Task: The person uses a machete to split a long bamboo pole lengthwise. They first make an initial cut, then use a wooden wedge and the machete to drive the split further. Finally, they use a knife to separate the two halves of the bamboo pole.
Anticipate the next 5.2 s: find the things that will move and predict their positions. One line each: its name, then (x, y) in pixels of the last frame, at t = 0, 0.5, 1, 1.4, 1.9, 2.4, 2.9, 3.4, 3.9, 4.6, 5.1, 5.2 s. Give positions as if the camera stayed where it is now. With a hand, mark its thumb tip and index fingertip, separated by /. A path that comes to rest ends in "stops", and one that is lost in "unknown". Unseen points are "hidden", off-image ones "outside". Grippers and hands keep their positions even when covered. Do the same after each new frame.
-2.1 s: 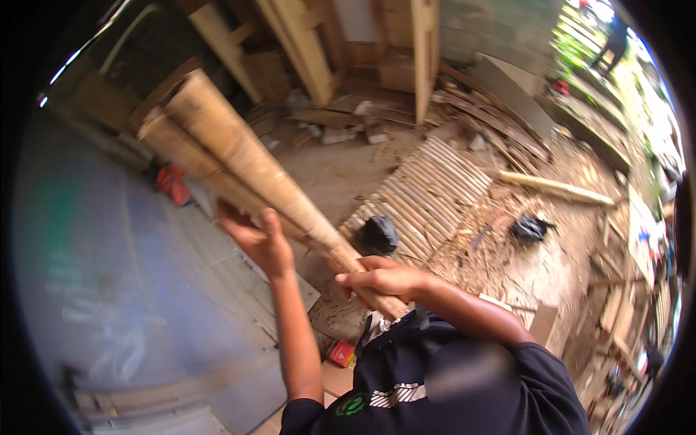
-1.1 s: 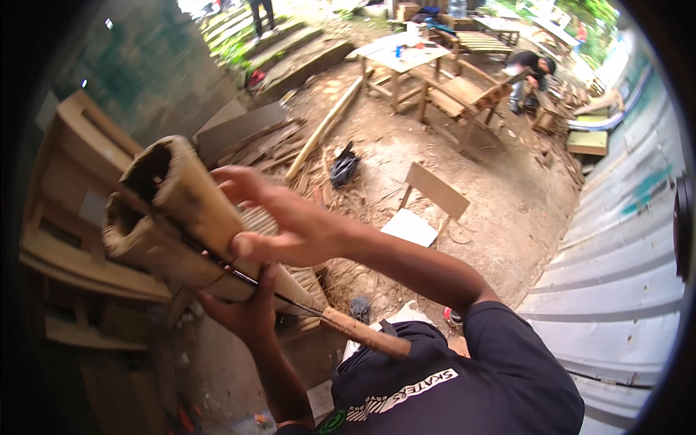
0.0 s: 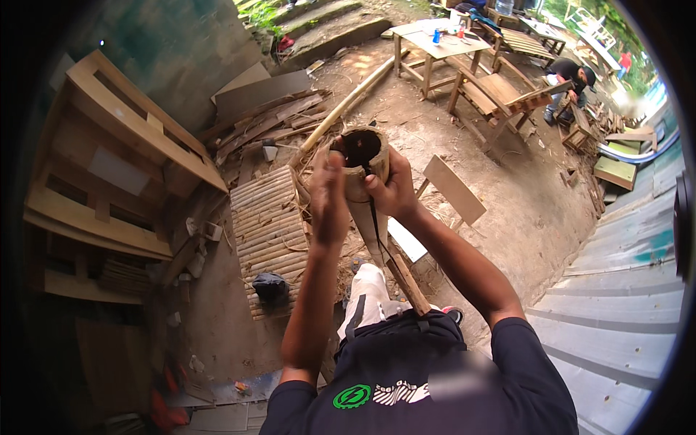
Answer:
split bamboo pole: (365, 196) (296, 163) (284, 191) (282, 189) (283, 163) (297, 241) (264, 235) (287, 222) (308, 218) (314, 239) (329, 282) (333, 285)
machete with wooden handle: (391, 259) (323, 206) (298, 222) (292, 213) (320, 228) (311, 251) (296, 236) (312, 236) (310, 238) (324, 234) (336, 274) (336, 275)
left hand: (337, 150)/(344, 138) (277, 159)/(285, 151) (269, 185)/(278, 184) (263, 190)/(277, 187) (327, 231)/(307, 235) (313, 250)/(309, 255) (299, 248)/(293, 248) (313, 250)/(306, 251) (315, 252)/(308, 254) (328, 261)/(319, 266) (330, 292)/(308, 302) (340, 300)/(312, 305)
right hand: (356, 179)/(359, 147) (288, 176)/(298, 147) (283, 204)/(287, 177) (285, 201)/(281, 175) (289, 171)/(280, 158) (292, 186)/(280, 176) (293, 203)/(289, 203) (298, 203)/(302, 197) (297, 199)/(300, 195) (324, 193)/(324, 194) (349, 248)/(337, 246) (352, 250)/(337, 248)

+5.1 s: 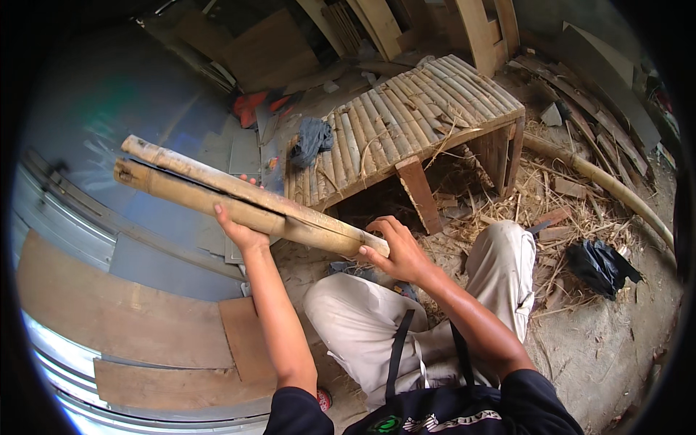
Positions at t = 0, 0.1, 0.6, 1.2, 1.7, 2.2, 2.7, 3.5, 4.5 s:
split bamboo pole: (256, 207) (252, 215) (254, 217) (289, 190) (316, 201) (308, 196) (310, 192) (321, 146) (331, 153)
machete with wooden handle: (281, 223) (285, 223) (306, 208) (310, 211) (317, 183) (308, 179) (309, 182) (338, 173) (359, 171)
left hand: (213, 203)/(229, 178) (207, 223)/(224, 185) (203, 243)/(235, 180) (234, 187)/(270, 157) (232, 176)/(256, 148) (231, 165)/(248, 142) (233, 162)/(257, 140) (286, 118)/(297, 119) (304, 105)/(299, 113)
right hand: (365, 252)/(374, 229) (366, 260)/(374, 230) (350, 240)/(354, 235) (386, 192)/(375, 215) (475, 206)/(469, 218) (464, 265)/(468, 260) (477, 256)/(488, 246) (493, 237)/(492, 226) (405, 195)/(416, 191)

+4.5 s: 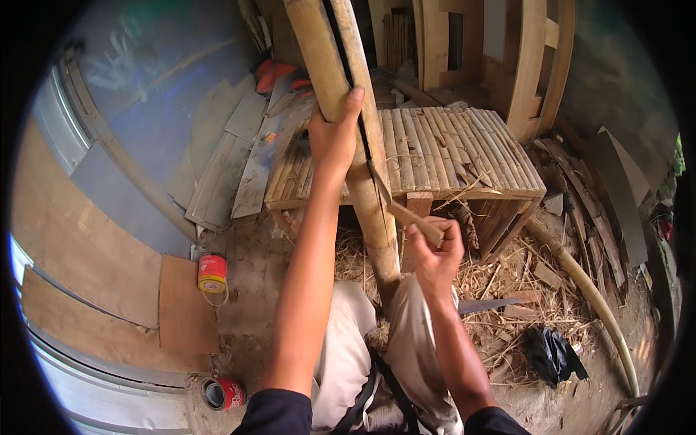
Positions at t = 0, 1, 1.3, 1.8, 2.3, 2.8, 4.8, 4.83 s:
split bamboo pole: (359, 152) (343, 141) (356, 147) (353, 151) (351, 127) (361, 132) (327, 156) (329, 155)
machete with wooden handle: (380, 185) (385, 211) (389, 198) (385, 189) (389, 210) (382, 230) (390, 215) (392, 216)
flat wooden wedge: (414, 222) (392, 164) (388, 150) (384, 145) (460, 84) (428, 52) (347, 89) (349, 87)
left hand: (359, 88)/(343, 95) (314, 77)/(318, 84) (372, 84)/(341, 77) (364, 85)/(335, 86) (335, 76)/(335, 83) (337, 92)/(344, 97) (287, 55)/(301, 67) (288, 55)/(302, 67)
right hand: (414, 228)/(426, 229) (402, 178)/(402, 162) (407, 168)/(428, 173) (409, 168)/(418, 166) (470, 92)/(461, 90) (420, 48)/(455, 33) (364, 99)/(363, 87) (367, 98)/(365, 86)

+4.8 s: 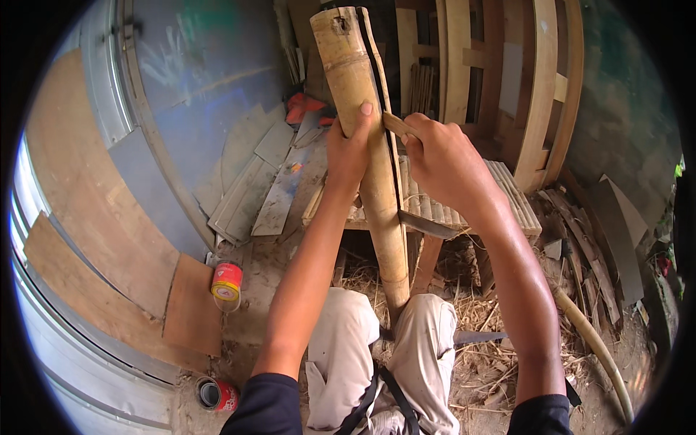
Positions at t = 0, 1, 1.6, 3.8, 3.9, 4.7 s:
split bamboo pole: (378, 174) (388, 164) (383, 167) (338, 201) (343, 190) (361, 191)
machete with wooden handle: (419, 223) (431, 214) (424, 220) (347, 195) (353, 202) (371, 209)
flat wooden wedge: (402, 128) (412, 115) (401, 117) (266, 130) (274, 134) (293, 142)
claw hammer with wooden handle: hidden hidden hidden (483, 340) (478, 315) (419, 283)
left hand: (367, 99)/(364, 107) (403, 83)/(376, 75) (397, 85)/(377, 78) (326, 208)/(343, 201) (339, 211)/(361, 211) (351, 209)/(381, 220)
right hand: (414, 137)/(412, 129) (416, 115)/(427, 136) (416, 131)/(424, 132) (480, 342)/(479, 341) (480, 318)/(472, 307) (413, 284)/(412, 290)

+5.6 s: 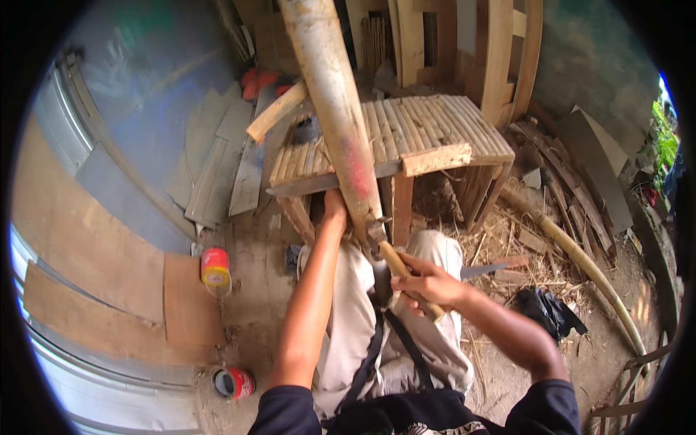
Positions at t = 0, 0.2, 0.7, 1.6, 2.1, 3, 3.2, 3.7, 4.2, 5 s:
split bamboo pole: (348, 147) (359, 156) (368, 145) (361, 142) (339, 155) (329, 168) (328, 169) (327, 173) (327, 177) (270, 195)
machete with wooden handle: (370, 174) (380, 179) (385, 161) (378, 161) (348, 158) (339, 163) (337, 163) (334, 166) (333, 167) (235, 130)
flat wooden wedge: (276, 111) (286, 119) (306, 92) (303, 101) (277, 107) (246, 112) (244, 113) (241, 116) (238, 118) (140, 133)
claw hammer with wooden handle: (400, 270) (412, 268) (401, 252) (396, 253) (396, 287) (395, 293) (399, 288) (401, 262) (412, 252) (430, 276)
left hand: (333, 172)/(353, 173) (348, 188)/(369, 185) (339, 177)/(372, 175) (336, 181)/(368, 180) (316, 183)/(340, 176) (312, 189)/(327, 180) (311, 190)/(327, 180) (309, 192)/(324, 182) (307, 193)/(323, 183) (246, 169)/(247, 173)
right hand: (395, 283)/(388, 261) (406, 283)/(414, 284) (392, 265)/(402, 273) (390, 271)/(398, 269) (393, 303)/(401, 296) (392, 304)/(403, 310) (395, 291)/(399, 296) (402, 275)/(412, 260) (403, 259)/(409, 251) (423, 278)/(424, 276)

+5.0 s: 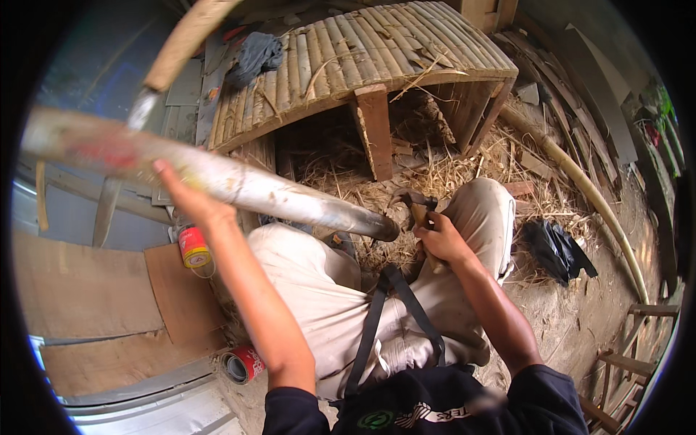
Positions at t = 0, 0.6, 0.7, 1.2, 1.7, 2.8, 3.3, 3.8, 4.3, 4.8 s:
split bamboo pole: (201, 176) (198, 203) (195, 206) (193, 209) (188, 202) (206, 140) (214, 133) (237, 102) (268, 78) (268, 78)
machete with wooden handle: (136, 120) (117, 185) (121, 188) (128, 177) (106, 177) (136, 130) (191, 138) (280, 102) (300, 85) (308, 77)
flat wooden wedge: (41, 196) hidden hidden hidden hidden hidden hidden (133, 69) (159, 33) (159, 36)
claw hammer with wooden handle: (424, 223) (401, 225) (396, 222) (379, 234) (376, 238) (376, 249) (385, 234) (425, 211) (407, 232) (407, 232)
left hand: (157, 165)/(172, 157) (144, 231)/(163, 176) (146, 232)/(166, 177) (151, 231)/(173, 178) (140, 229)/(170, 167) (153, 138)/(182, 114) (184, 159)/(197, 143) (237, 117)/(233, 124) (286, 116)/(269, 125) (225, 84)/(228, 89)
right hand: (415, 228)/(417, 222) (396, 227)/(398, 229) (393, 227)/(396, 230) (390, 233)/(395, 234) (384, 242)/(386, 241) (385, 267)/(390, 269) (396, 250)/(396, 251) (421, 195)/(424, 186) (335, 101)/(359, 49) (368, 91)/(366, 55)

